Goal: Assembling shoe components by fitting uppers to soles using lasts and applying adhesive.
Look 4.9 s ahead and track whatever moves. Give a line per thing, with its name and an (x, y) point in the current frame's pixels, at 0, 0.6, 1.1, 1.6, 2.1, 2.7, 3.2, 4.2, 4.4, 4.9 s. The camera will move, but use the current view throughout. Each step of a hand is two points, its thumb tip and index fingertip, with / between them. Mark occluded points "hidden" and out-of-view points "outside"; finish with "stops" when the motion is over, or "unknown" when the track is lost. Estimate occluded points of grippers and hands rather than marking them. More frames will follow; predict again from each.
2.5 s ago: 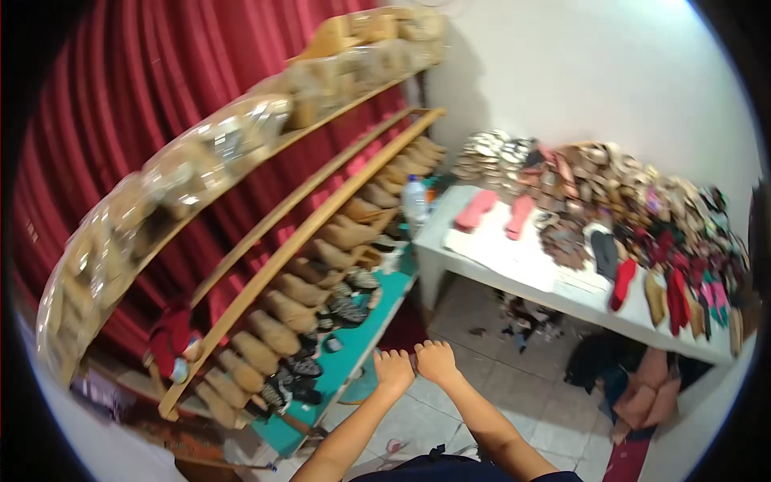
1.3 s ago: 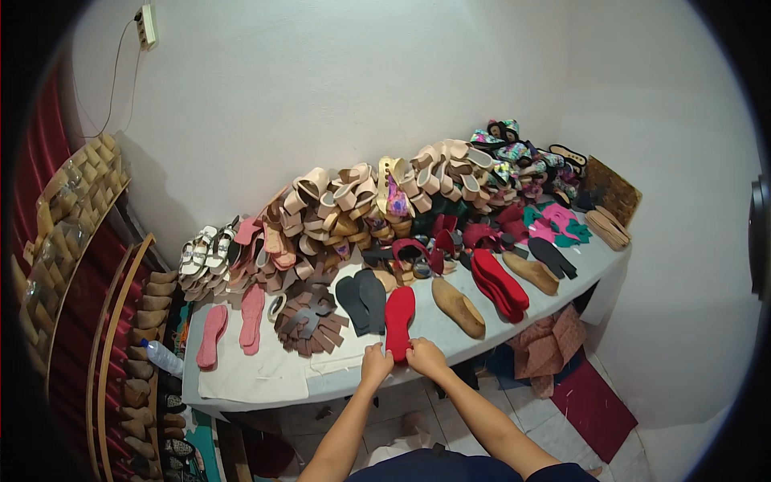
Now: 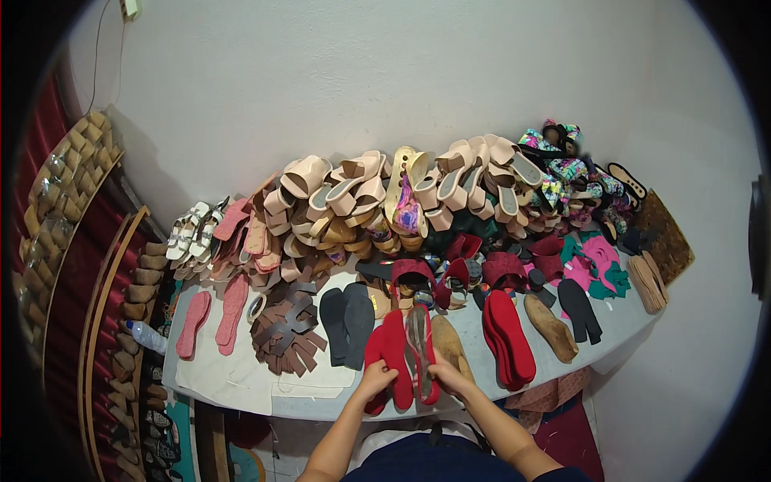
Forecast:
red insole: (379, 359) (363, 351) (334, 342) (356, 329) (396, 344) (405, 351) (388, 327) hidden hidden hidden
red insole: (422, 354) (403, 345) (368, 357) stops
wooden shoe last: (451, 346) (451, 346) (451, 346) (451, 351) (451, 357) (431, 356) (410, 353) (411, 372) (418, 376) (442, 385)
maroon sandal upper: (412, 272) (412, 272) (412, 272) (412, 272) (412, 272) (412, 272) (412, 272) (393, 328) (412, 332) (436, 347)
left hand: (398, 372)/(396, 370) (372, 354)/(354, 344) (317, 337)/(354, 334) (347, 322)/(379, 327) (378, 336)/(410, 340) (384, 348)/(414, 345) (381, 344)/(405, 338) (387, 358)/(422, 362) (392, 363)/(429, 367) (404, 372)/(451, 373)
right hand: (427, 375)/(420, 349) (400, 375)/(406, 346) (358, 372)/(353, 357) (420, 300)/(419, 292) (446, 364)/(448, 339) (435, 362)/(432, 334) (411, 353)/(405, 329) (397, 335)/(383, 312) (423, 344)/(410, 319) (448, 360)/(434, 338)

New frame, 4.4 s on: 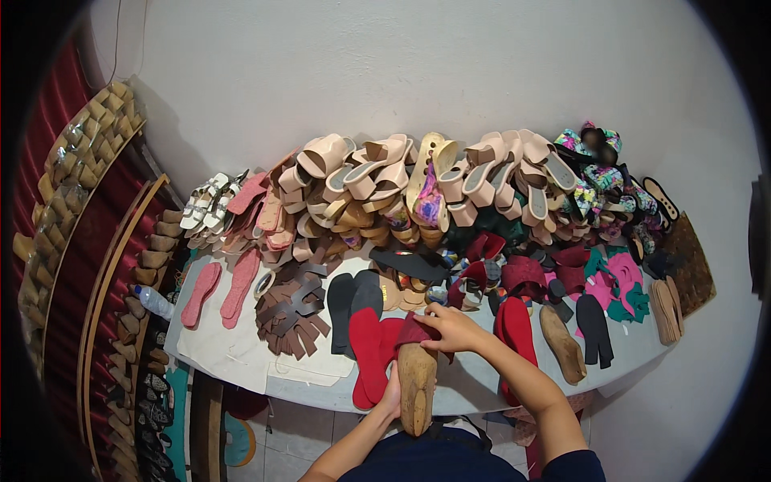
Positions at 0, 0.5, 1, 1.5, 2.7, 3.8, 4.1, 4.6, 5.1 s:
red insole: hidden hidden hidden hidden (437, 329) (378, 327) (357, 318) (348, 318) (343, 315)
wooden shoe last: (417, 377) (441, 390) (441, 388) (446, 392) (438, 385) (371, 370) (350, 366) (336, 364) (331, 360)
maroon sandal upper: (417, 331) (440, 350) (444, 349) (450, 360) (442, 355) (391, 348) (369, 345) (359, 343) (353, 340)
left hand: (392, 359)/(430, 368) (403, 370)/(452, 377) (411, 369)/(450, 378) (417, 375)/(458, 385) (405, 377)/(448, 395) (339, 337)/(359, 356) (349, 316)/(375, 330) (345, 316)/(366, 323) (357, 320)/(369, 319)
right hand: (426, 345)/(416, 317) (449, 366)/(439, 340) (454, 334)/(447, 320) (443, 339)/(430, 336) (456, 326)/(445, 324) (402, 313)/(392, 317) (374, 308)/(364, 312) (361, 308)/(352, 312) (353, 304)/(345, 308)

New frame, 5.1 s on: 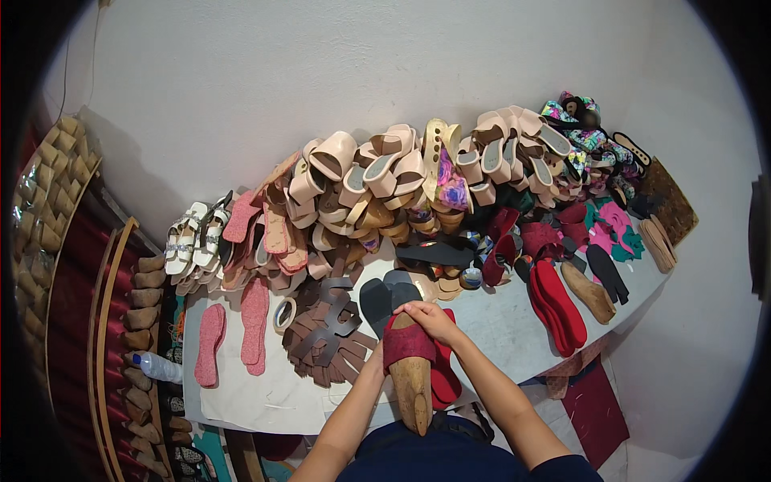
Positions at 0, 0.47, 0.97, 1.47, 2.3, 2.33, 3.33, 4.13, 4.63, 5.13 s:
red insole: (392, 322) (393, 322) (392, 324) (394, 326) (383, 324) (384, 324) (378, 326) (378, 325) (373, 319) (366, 287)
wooden shoe last: (411, 371) (411, 372) (412, 373) (412, 374) (406, 372) (406, 372) (406, 372) (407, 371) (406, 364) (397, 347)
maroon sandal upper: (408, 345) (409, 345) (409, 345) (409, 344) (400, 343) (401, 343) (398, 345) (400, 345) (394, 339) (376, 314)
left hand: (403, 323)/(415, 318) (377, 321)/(393, 330) (380, 347)/(389, 347) (391, 376)/(388, 365) (395, 360)/(401, 354) (394, 360)/(401, 354) (387, 359)/(398, 356) (388, 363)/(393, 352) (390, 356)/(385, 344) (350, 330)/(380, 318)
right hand: (407, 307)/(395, 314) (410, 307)/(399, 314) (409, 308)/(398, 315) (411, 309)/(400, 317) (412, 312)/(403, 308) (415, 313)/(406, 310) (420, 325)/(424, 338) (423, 317)/(419, 334) (415, 337)/(418, 316) (411, 384)/(418, 335)

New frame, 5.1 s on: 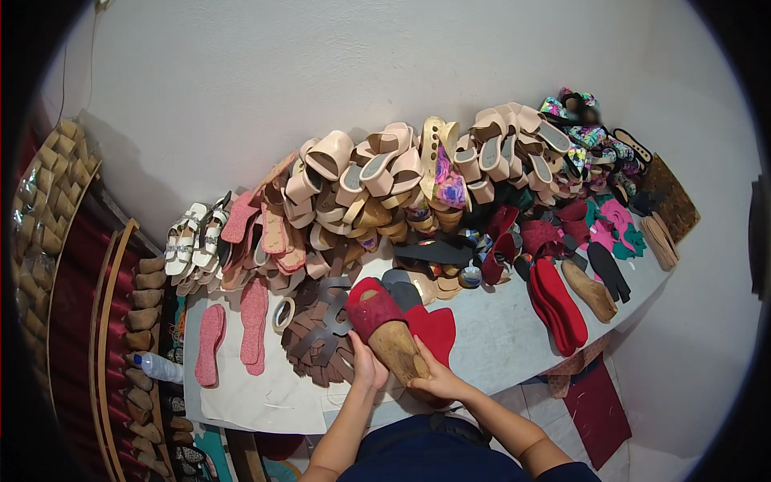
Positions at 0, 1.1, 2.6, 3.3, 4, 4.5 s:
red insole: (365, 287) (401, 311) (503, 315) (502, 308) (514, 308) (512, 317)
wooden shoe last: (395, 347) (470, 335) (499, 360) stops
maroon sandal upper: (375, 313) (386, 282) (492, 287) (489, 281) (505, 282) (510, 290)
left hand: (349, 330)/(379, 318) (359, 296)/(388, 286) (493, 305)/(492, 302) (492, 300)/(491, 297) (506, 299)/(501, 291) (505, 301)/(503, 297)
right hand: (409, 384)/(417, 335) (470, 368)/(483, 334) (514, 301)/(512, 300) (513, 296)/(505, 293) (517, 295)/(510, 286) (533, 287)/(520, 286)

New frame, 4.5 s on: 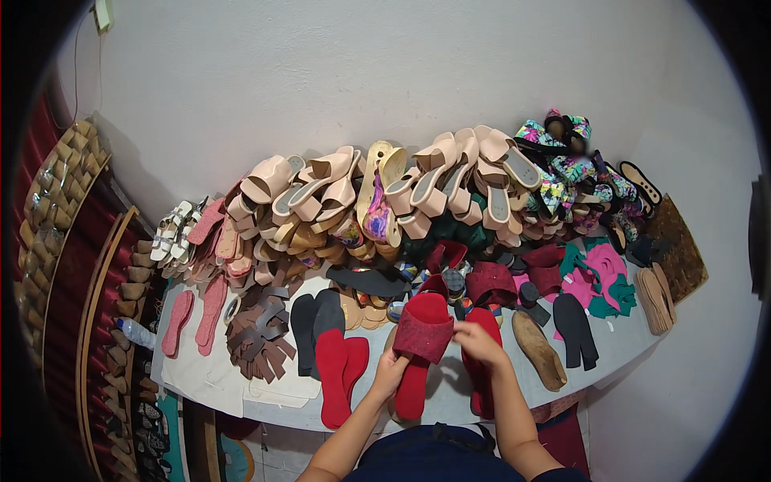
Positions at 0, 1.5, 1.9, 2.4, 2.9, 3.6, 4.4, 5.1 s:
red insole: (417, 364) (428, 370) (424, 362) (420, 355) (424, 354) (421, 353) (425, 354) (434, 356)
maroon sandal upper: (423, 336) (431, 336) (426, 330) (415, 324) (420, 325) (420, 320) (423, 323) (433, 325)
left hand: (410, 347)/(414, 341) (422, 350)/(426, 341) (415, 347)/(418, 337) (409, 344)/(407, 330) (411, 344)/(412, 335) (406, 343)/(413, 334) (412, 342)/(412, 328) (418, 345)/(410, 323)
right hand: (452, 338)/(439, 333) (468, 302)/(450, 310) (462, 305)/(449, 312) (434, 346)/(443, 308) (442, 342)/(450, 316) (446, 332)/(445, 308) (441, 340)/(437, 322) (440, 335)/(440, 325)

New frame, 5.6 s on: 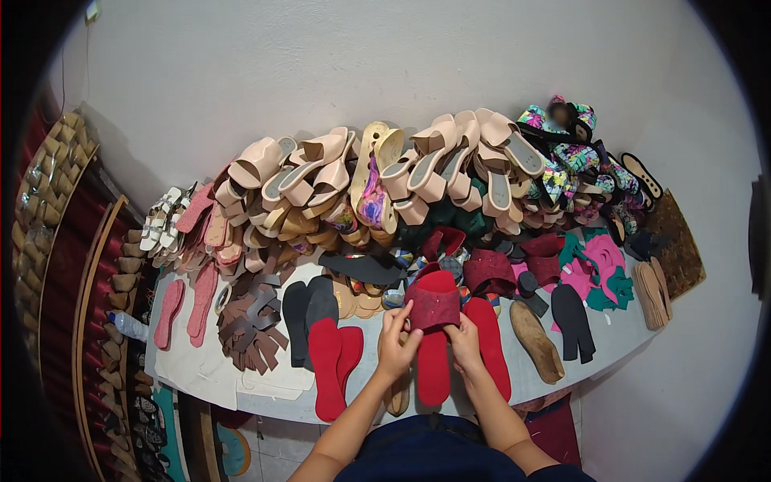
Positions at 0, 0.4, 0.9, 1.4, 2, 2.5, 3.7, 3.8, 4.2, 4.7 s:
red insole: (432, 343) (414, 352) (409, 343) (416, 339) (418, 337) (423, 329) (412, 327) (413, 328) (406, 327) (355, 338)
maroon sandal upper: (432, 307) (408, 324) (397, 319) (408, 311) (411, 308) (419, 302) (413, 299) (414, 300) (406, 296) (351, 309)
left hand: (414, 328)/(406, 302) (376, 302)/(420, 300) (372, 301)/(404, 296) (378, 307)/(388, 301) (379, 306)/(391, 302) (406, 331)/(404, 305) (406, 339)/(405, 324) (411, 345)/(404, 328) (413, 343)/(403, 326) (365, 354)/(359, 339)
right hand: (441, 322)/(439, 311) (421, 332)/(428, 323) (414, 360)/(418, 338) (420, 350)/(428, 330) (420, 348)/(429, 327) (424, 341)/(432, 322) (414, 356)/(418, 330) (416, 356)/(419, 331) (411, 358)/(415, 329) (363, 371)/(368, 341)

